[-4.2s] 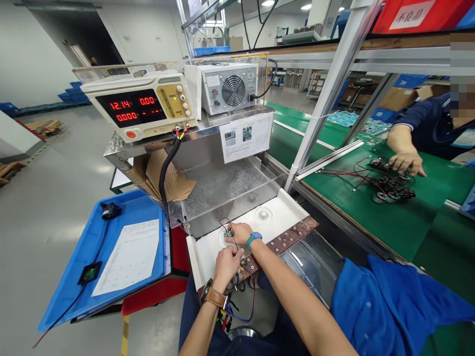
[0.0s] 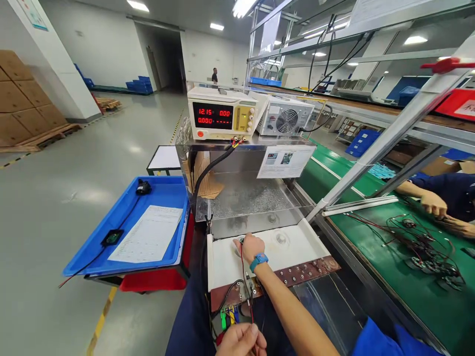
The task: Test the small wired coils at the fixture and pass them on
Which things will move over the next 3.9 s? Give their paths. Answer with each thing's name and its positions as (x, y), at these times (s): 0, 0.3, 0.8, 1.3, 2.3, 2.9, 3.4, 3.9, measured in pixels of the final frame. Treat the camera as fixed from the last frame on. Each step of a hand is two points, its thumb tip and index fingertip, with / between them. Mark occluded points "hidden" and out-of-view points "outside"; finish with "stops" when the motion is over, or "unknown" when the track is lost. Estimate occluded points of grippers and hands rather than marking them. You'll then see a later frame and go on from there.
small wired coil with green board: (242, 240) (240, 242) (242, 243) (248, 243) (251, 243) (249, 243) (269, 234) (459, 266)
left hand: (256, 319)/(264, 343) (257, 316)/(262, 329) (239, 272)/(237, 277) (254, 263)/(252, 265) (264, 268)/(261, 269) (261, 270)/(260, 271) (270, 250)/(263, 249) (357, 242)/(346, 234)
right hand: (237, 240)/(247, 240) (238, 239)/(249, 244) (243, 251)/(244, 244) (243, 250)/(245, 243) (244, 250)/(245, 241) (245, 251)/(244, 243) (258, 237)/(261, 232) (422, 262)/(430, 265)

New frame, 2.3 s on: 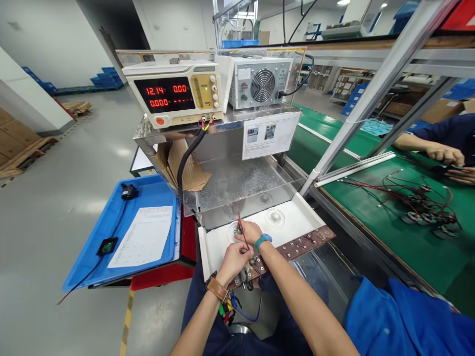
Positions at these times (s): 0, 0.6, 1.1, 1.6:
small wired coil with green board: (239, 230) (237, 231) (253, 218) (424, 214)
left hand: (255, 252)/(253, 253) (252, 255)/(252, 255) (257, 234)/(252, 234) (347, 211)/(337, 204)
right hand: (237, 236)/(238, 228) (238, 238)/(237, 230) (248, 222)/(251, 216) (417, 217)/(425, 219)

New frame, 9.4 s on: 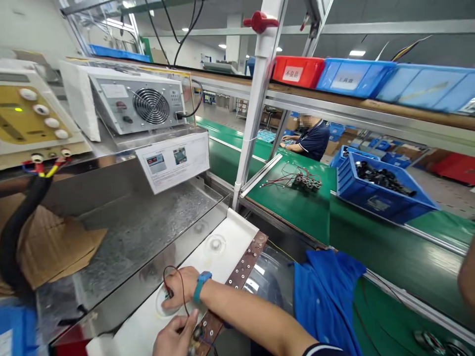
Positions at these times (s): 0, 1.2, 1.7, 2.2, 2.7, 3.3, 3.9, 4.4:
left hand: (198, 308)/(194, 326) (196, 308)/(192, 333) (193, 312)/(192, 334) (192, 312)/(190, 336) (192, 311)/(192, 333) (194, 315)/(192, 334) (192, 317)/(190, 335) (192, 319)/(191, 337)

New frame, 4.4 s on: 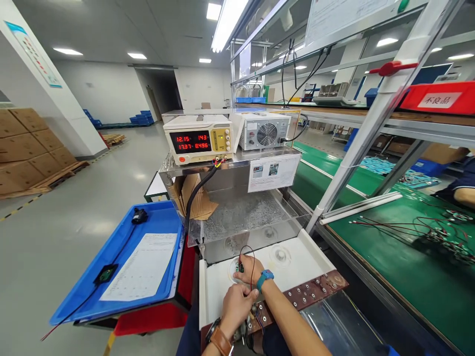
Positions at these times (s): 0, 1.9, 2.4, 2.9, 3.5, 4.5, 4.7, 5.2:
small wired coil with green board: (240, 267) (452, 268) stops
small wired coil with green board: hidden hidden hidden (372, 315) (241, 267) (245, 271) (244, 269) (244, 266)

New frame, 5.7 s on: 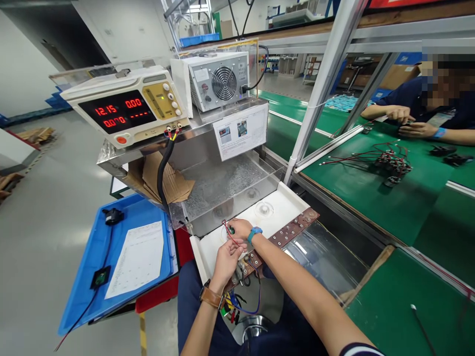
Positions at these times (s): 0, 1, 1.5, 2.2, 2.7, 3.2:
small wired coil with green board: (231, 229) (230, 230) (230, 229) (227, 231) (228, 233) (272, 192)
left hand: (248, 246)/(243, 243) (250, 245)/(244, 249) (247, 246)/(243, 250) (244, 250)/(241, 251) (246, 247)/(241, 250) (242, 220)/(237, 212)
right hand: (228, 236)/(228, 229) (229, 236)/(229, 228) (229, 236)/(228, 229) (229, 237)/(226, 230) (227, 238)/(226, 232) (274, 186)/(278, 184)

